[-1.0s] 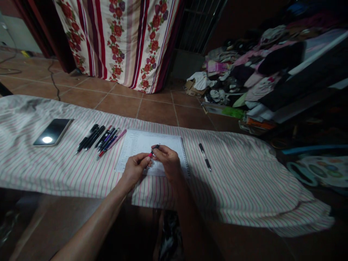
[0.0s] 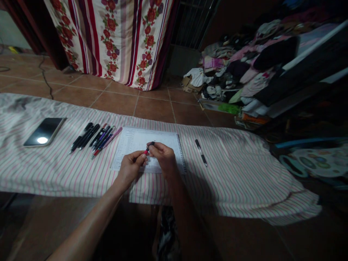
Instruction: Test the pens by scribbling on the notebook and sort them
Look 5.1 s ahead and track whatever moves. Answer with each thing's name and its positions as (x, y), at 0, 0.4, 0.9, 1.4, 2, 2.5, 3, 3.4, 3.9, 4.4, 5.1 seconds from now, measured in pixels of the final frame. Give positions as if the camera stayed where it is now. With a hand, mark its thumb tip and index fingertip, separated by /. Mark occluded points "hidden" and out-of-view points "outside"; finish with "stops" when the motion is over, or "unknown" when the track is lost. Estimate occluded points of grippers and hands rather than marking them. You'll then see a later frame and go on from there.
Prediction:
pink pen with black grip: (146, 152) (145, 152) (139, 150) (140, 151) (144, 155) stops
small silver pen tip: hidden (152, 141) (161, 151) (162, 150) (165, 141) (160, 143) (157, 144) (156, 144) (155, 145) hidden hidden
left hand: (148, 155)/(149, 154) (148, 154)/(149, 155) (143, 152)/(143, 152) (144, 153)/(142, 153) (147, 157)/(146, 157) (147, 158)/(148, 159) (146, 159)/(147, 158) (146, 159)/(147, 158) (145, 158)/(146, 158) (145, 158)/(146, 157) (144, 157)/(145, 155)
right hand: (150, 146)/(148, 145) (151, 145)/(150, 140) (168, 149)/(167, 148) (162, 151)/(161, 148) (164, 142)/(164, 140) (161, 142)/(160, 141) (158, 143)/(157, 142) (156, 144)/(155, 143) (155, 144)/(154, 143) stops

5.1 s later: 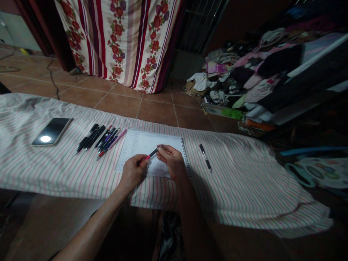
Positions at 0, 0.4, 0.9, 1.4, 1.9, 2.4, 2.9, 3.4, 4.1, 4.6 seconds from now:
pink pen with black grip: (148, 157) (148, 157) (147, 157) (148, 157) (147, 157) (145, 156) (125, 168) (115, 180) (130, 173) (134, 171)
left hand: (149, 160)/(149, 158) (148, 160)/(149, 158) (148, 160)/(149, 159) (150, 160)/(150, 159) (150, 161)/(150, 160) (147, 160)/(147, 159) (127, 171)/(127, 169) (117, 182)/(117, 179) (132, 176)/(132, 173) (137, 173)/(137, 170)
right hand: (158, 148)/(158, 147) (158, 147)/(158, 148) (156, 146)/(159, 151) (158, 147)/(156, 145) (158, 147)/(155, 144) (153, 148)/(152, 144) (134, 159)/(134, 156) (123, 167)/(122, 163) (139, 157)/(139, 161) (145, 156)/(144, 155)

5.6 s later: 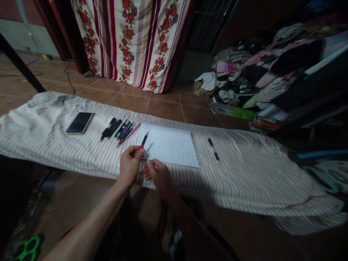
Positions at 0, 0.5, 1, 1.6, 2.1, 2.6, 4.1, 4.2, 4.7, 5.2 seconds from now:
pink pen with black grip: (142, 146) (137, 149) (143, 147) (151, 153) (156, 152) (155, 147) (162, 146) (163, 146) (164, 146) (165, 147)
left hand: (145, 149)/(143, 149) (140, 151)/(139, 151) (145, 151)/(144, 151) (154, 155)/(155, 157) (159, 155)/(159, 157) (157, 150)/(158, 149) (163, 149)/(163, 146) (163, 150)/(164, 149) (165, 151)/(165, 152) (168, 152)/(167, 154)

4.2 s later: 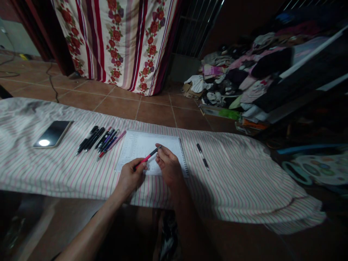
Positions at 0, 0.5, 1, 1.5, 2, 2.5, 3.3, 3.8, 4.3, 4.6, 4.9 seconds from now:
pink pen with black grip: (146, 159) (148, 158) (149, 160) (135, 155) (135, 157) (135, 155) (141, 154) (154, 161) (156, 151) (151, 152) (147, 153)
left hand: (147, 163)/(148, 161) (149, 164)/(150, 165) (152, 165)/(151, 168) (136, 156)/(139, 154) (136, 156)/(142, 151) (137, 155)/(141, 154) (143, 156)/(145, 156) (148, 166)/(156, 183) (142, 184)/(144, 173) (136, 181)/(139, 169) (136, 180)/(141, 169)
right hand: (159, 149)/(157, 146) (159, 149)/(155, 147) (160, 149)/(157, 147) (141, 171)/(143, 147) (139, 169)/(141, 151) (140, 166)/(141, 154) (150, 159)/(147, 147) (152, 156)/(149, 150) (145, 151)/(143, 151) (137, 153)/(138, 152) (135, 154)/(135, 155)

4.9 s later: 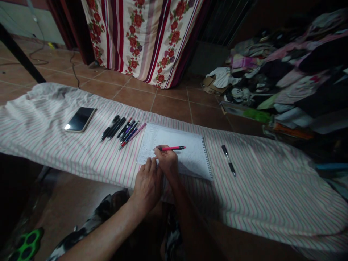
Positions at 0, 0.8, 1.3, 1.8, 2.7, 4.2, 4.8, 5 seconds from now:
pink pen with black grip: (169, 149) (169, 150) (168, 149) (178, 147) (267, 166) (244, 164) stops
right hand: (156, 149)/(156, 149) (158, 149)/(156, 150) (157, 150)/(155, 151) (163, 145)/(162, 147) (236, 167)/(243, 165) (239, 170)/(236, 168) (223, 159)/(222, 157) (194, 157)/(190, 154)

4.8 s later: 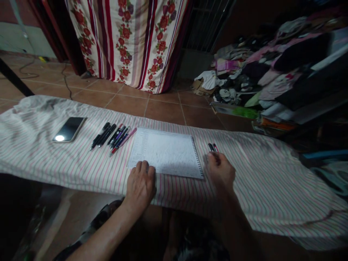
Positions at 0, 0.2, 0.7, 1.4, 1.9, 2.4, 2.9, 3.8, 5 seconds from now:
blue pen with red grip: (120, 143) (120, 143) (120, 143) (119, 141) (125, 139) (139, 149) (146, 149) (151, 156) (153, 156)
left hand: (150, 177)/(153, 174) (149, 173)/(152, 173) (132, 155)/(132, 153) (117, 149)/(115, 149) (131, 145)/(129, 147) (147, 150)/(144, 148) (151, 150)/(150, 148) (152, 158)/(155, 156) (152, 158)/(154, 157)
right hand: (211, 156)/(210, 154) (182, 156)/(180, 155) (163, 159)/(160, 158) (160, 157)/(157, 157) (158, 155)/(155, 154) (154, 154)/(154, 150) (163, 148)/(163, 146) (165, 149)/(164, 152) (165, 149)/(165, 154)

